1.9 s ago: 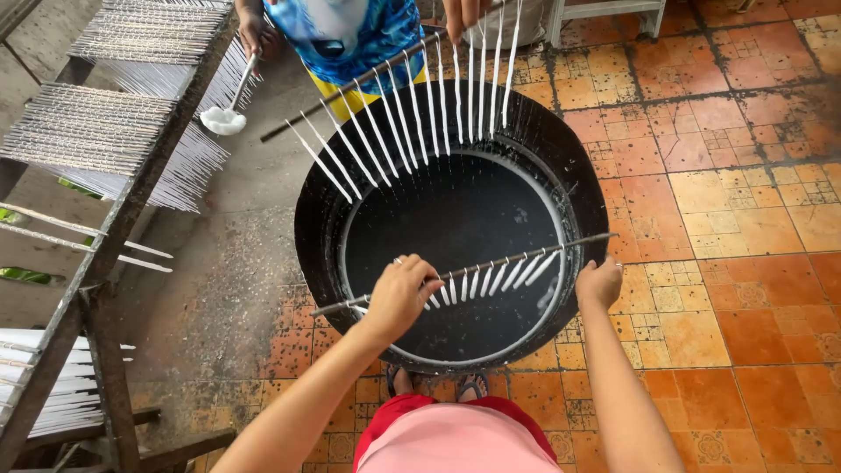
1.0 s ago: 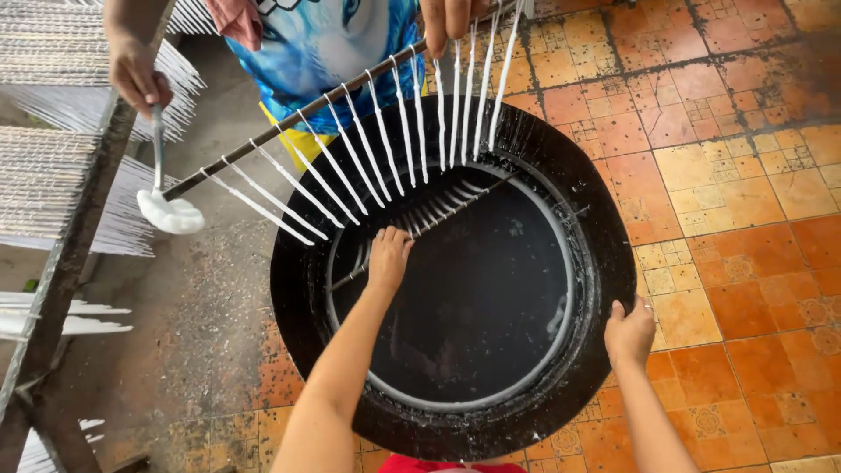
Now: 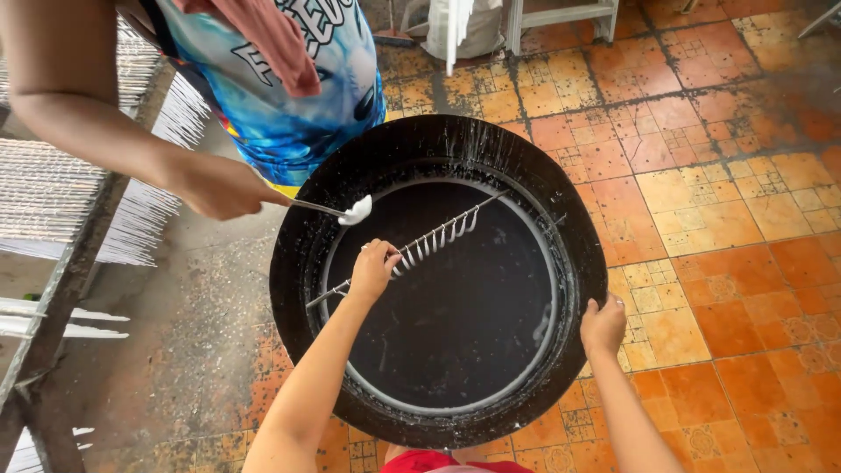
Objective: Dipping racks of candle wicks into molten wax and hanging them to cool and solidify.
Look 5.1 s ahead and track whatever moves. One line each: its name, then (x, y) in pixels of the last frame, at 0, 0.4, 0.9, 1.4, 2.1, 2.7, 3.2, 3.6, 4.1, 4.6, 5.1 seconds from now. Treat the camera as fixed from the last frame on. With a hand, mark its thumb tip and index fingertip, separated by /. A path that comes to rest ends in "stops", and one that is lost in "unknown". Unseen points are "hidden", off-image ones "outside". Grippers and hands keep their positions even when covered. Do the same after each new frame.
wooden rod with white wax-coated wicks: (410, 247) (423, 256) (467, 302) (470, 331) (462, 318) (467, 325) (459, 301) (463, 306) (466, 313) (431, 246) (420, 239)
left hand: (401, 257)/(392, 255) (402, 270)/(391, 269) (407, 326)/(405, 324) (406, 350)/(404, 347) (418, 341)/(409, 330) (418, 346)/(415, 334) (426, 331)/(413, 313) (417, 333)/(411, 316) (422, 337)/(413, 326) (409, 259)/(401, 254) (407, 251)/(402, 247)

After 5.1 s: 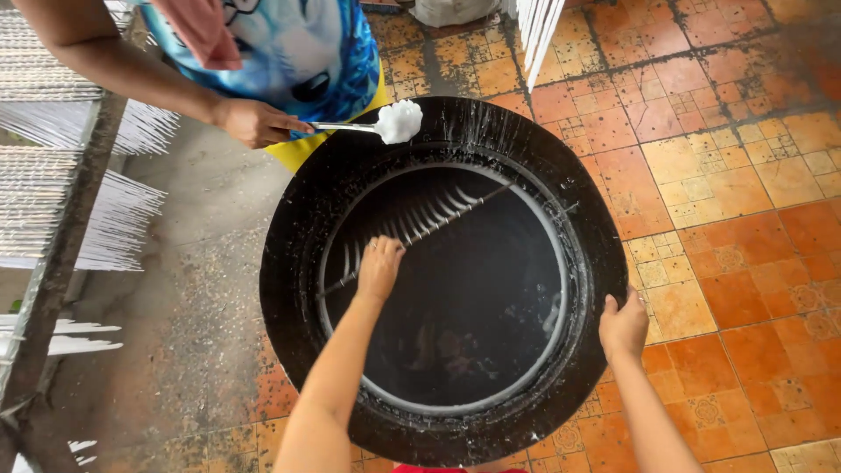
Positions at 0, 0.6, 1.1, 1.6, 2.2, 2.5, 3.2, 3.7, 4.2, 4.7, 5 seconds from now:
wooden rod with white wax-coated wicks: (418, 236) (429, 267) (440, 296) (464, 357) (491, 432) (486, 449) (484, 448) (490, 402) (467, 345) (425, 389) outside
left hand: (404, 250)/(399, 246) (422, 280)/(416, 276) (426, 310)/(418, 307) (435, 380)/(423, 375) outside/(406, 470) outside outside (440, 431)/(425, 427) (448, 362)/(435, 356) (401, 414)/(386, 404) outside
right hand: (609, 299)/(624, 289) (610, 296)/(622, 287) (604, 299)/(617, 289) (602, 299)/(615, 288) (606, 301)/(609, 295) (604, 299)/(607, 294) (605, 294)/(609, 290) (604, 298)/(611, 294) (539, 341)/(543, 339) (478, 418)/(472, 417) outside

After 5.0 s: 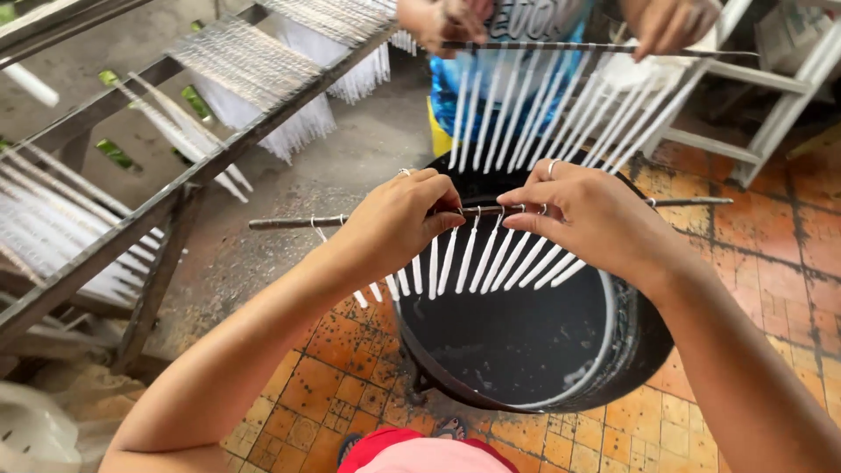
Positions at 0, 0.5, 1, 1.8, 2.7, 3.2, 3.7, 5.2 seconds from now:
wooden rod with white wax-coated wicks: (484, 215) (265, 272) (200, 321) (166, 308) (20, 250) (109, 262) (380, 257) (590, 160)
left hand: (460, 221)/(452, 213) (249, 277)/(241, 268) (155, 337)/(153, 327) (162, 326)/(153, 329) outside (87, 269)/(57, 265) (358, 256)/(327, 253) (557, 159)/(536, 153)
right hand: (508, 228)/(497, 198) (273, 273)/(280, 269) (213, 310)/(222, 310) (166, 271)/(182, 268) (51, 234)/(65, 237) (323, 329)/(318, 324) (424, 299)/(414, 265) (528, 273)/(547, 232)

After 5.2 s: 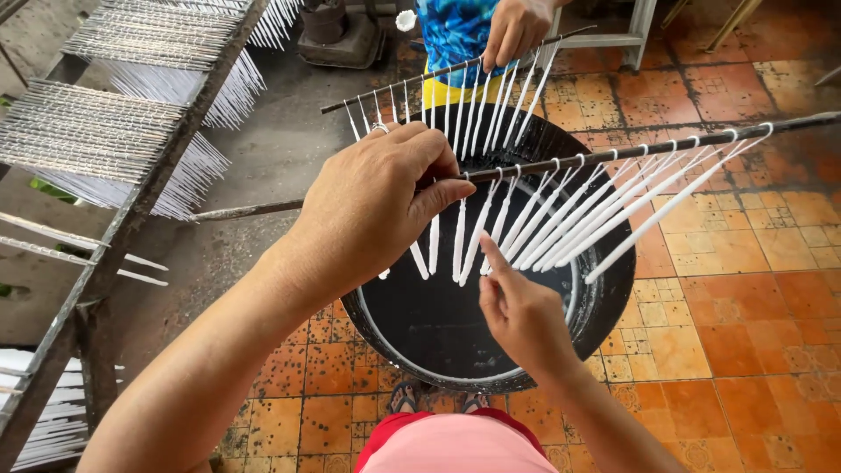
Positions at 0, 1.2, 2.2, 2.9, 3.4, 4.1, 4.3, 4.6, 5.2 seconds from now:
wooden rod with white wax-coated wicks: (502, 177) (498, 223) (478, 246) (504, 248) (482, 201) (464, 239) (465, 223) (467, 216) (474, 225)
left hand: (467, 187)/(442, 189) (463, 229)/(440, 225) (343, 256)/(350, 244) (485, 252)/(466, 246) (463, 201)/(458, 194) (451, 246)/(449, 243) (455, 230)/(449, 229) (460, 221)/(452, 220) (463, 228)/(457, 230)
right hand: (483, 284)/(486, 240) (544, 232)/(535, 204) (546, 247)/(547, 232) (536, 254)/(522, 229) (555, 272)/(558, 279) (556, 334)/(555, 345) (554, 336)/(556, 348) (550, 331)/(555, 349) (543, 334)/(550, 348)

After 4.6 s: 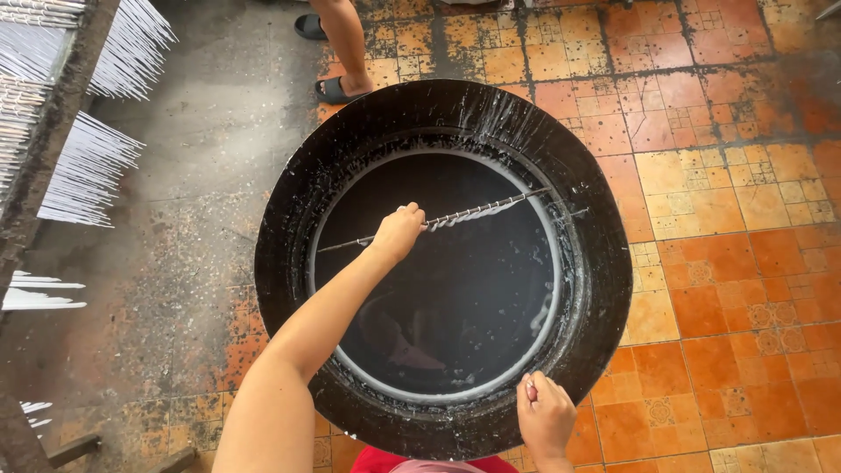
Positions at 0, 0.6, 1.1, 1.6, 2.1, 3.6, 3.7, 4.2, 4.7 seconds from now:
wooden rod with white wax-coated wicks: (434, 222) (440, 249) (446, 311) (439, 432) (425, 469) outside outside outside outside
left hand: (426, 227)/(417, 227) (427, 253)/(419, 256) (418, 317)/(406, 314) (399, 409)/(383, 413) (396, 463)/(370, 447) unknown
right hand: (530, 379)/(535, 406) (522, 383)/(530, 405) (512, 323)/(517, 294) (454, 450)/(456, 435) outside/(462, 451) outside/(500, 440) outside/(503, 447) outside outside

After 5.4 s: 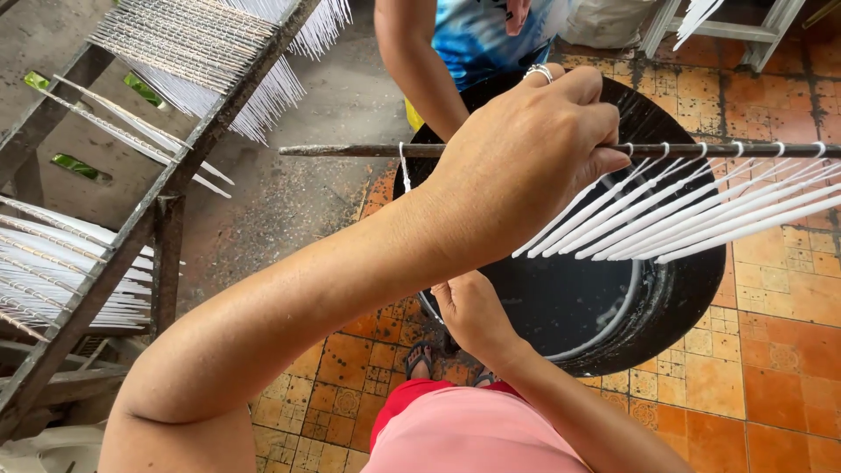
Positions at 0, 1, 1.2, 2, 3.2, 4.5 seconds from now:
wooden rod with white wax-coated wicks: (607, 155) (599, 127) (597, 121) (538, 180) (536, 208) (771, 26)
left hand: (626, 162)/(587, 158) (581, 124)/(553, 131) (577, 122)/(551, 123) (526, 181)/(517, 178) (521, 211)/(514, 207) (774, 25)/(724, 27)
right hand: (433, 277)/(442, 299) (531, 350)/(539, 377) (517, 348)/(536, 367) (679, 306)/(705, 304) (685, 305)/(701, 302) (689, 308)/(694, 304)

